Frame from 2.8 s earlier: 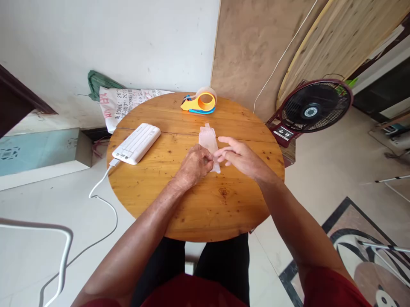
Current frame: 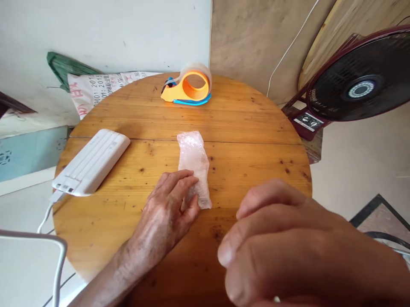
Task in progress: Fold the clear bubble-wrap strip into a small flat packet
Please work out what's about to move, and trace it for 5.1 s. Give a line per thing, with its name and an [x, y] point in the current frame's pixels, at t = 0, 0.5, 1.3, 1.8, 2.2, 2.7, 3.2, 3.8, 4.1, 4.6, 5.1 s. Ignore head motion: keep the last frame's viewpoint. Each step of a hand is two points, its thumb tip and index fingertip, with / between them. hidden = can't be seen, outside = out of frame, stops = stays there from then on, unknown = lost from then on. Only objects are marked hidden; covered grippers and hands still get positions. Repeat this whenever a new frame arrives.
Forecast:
clear bubble-wrap strip: [194, 168] [194, 168] [190, 167] [192, 169] [194, 167] [193, 163] [193, 168] [189, 180] [190, 195] [191, 203] [192, 195]
left hand: [194, 194]/[200, 181] [193, 195]/[200, 181] [190, 195]/[200, 181] [191, 194]/[199, 182] [191, 195]/[199, 184] [190, 195]/[198, 187] [192, 194]/[196, 180] [186, 185]/[175, 164] [181, 194]/[185, 182] [186, 211]/[189, 197] [186, 202]/[192, 185]

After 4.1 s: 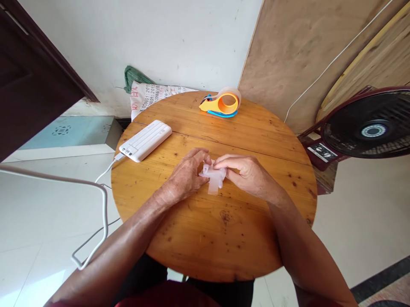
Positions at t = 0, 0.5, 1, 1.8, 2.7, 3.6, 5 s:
clear bubble-wrap strip: [213, 176] [213, 181] [214, 177] [213, 165] [214, 171] [211, 171] [206, 165]
left hand: [205, 176]/[210, 166] [209, 186]/[213, 175] [208, 182]/[215, 170] [218, 172]/[216, 161] [221, 175]/[222, 163] [219, 167]/[218, 162] [207, 148]/[211, 154]
right hand: [223, 170]/[211, 174] [224, 184]/[212, 178] [227, 178]/[215, 175] [214, 179]/[211, 160] [222, 158]/[218, 154] [219, 161]/[211, 162] [209, 175]/[202, 164]

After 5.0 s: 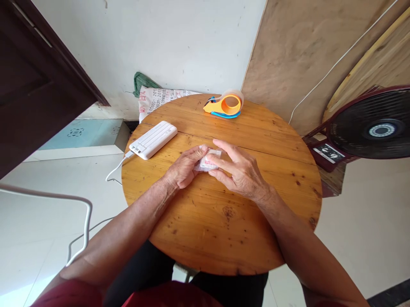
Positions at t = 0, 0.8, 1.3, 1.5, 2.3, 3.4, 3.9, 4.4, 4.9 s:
clear bubble-wrap strip: [209, 161] [211, 158] [210, 159] [209, 161] [216, 163] [218, 165] [217, 163] [218, 164] [222, 166]
left hand: [211, 146]/[215, 151] [210, 145]/[214, 147] [211, 145]/[213, 147] [210, 145]/[213, 148] [215, 157]/[212, 146] [217, 162]/[216, 150] [208, 153]/[206, 143] [217, 161]/[210, 156] [221, 166]/[221, 158]
right hand: [212, 171]/[206, 160] [213, 170]/[218, 138] [214, 167]/[210, 148] [215, 168]/[207, 151] [220, 162]/[213, 155] [231, 159]/[217, 161] [242, 149]/[233, 143] [226, 150]/[224, 146] [228, 150]/[227, 141]

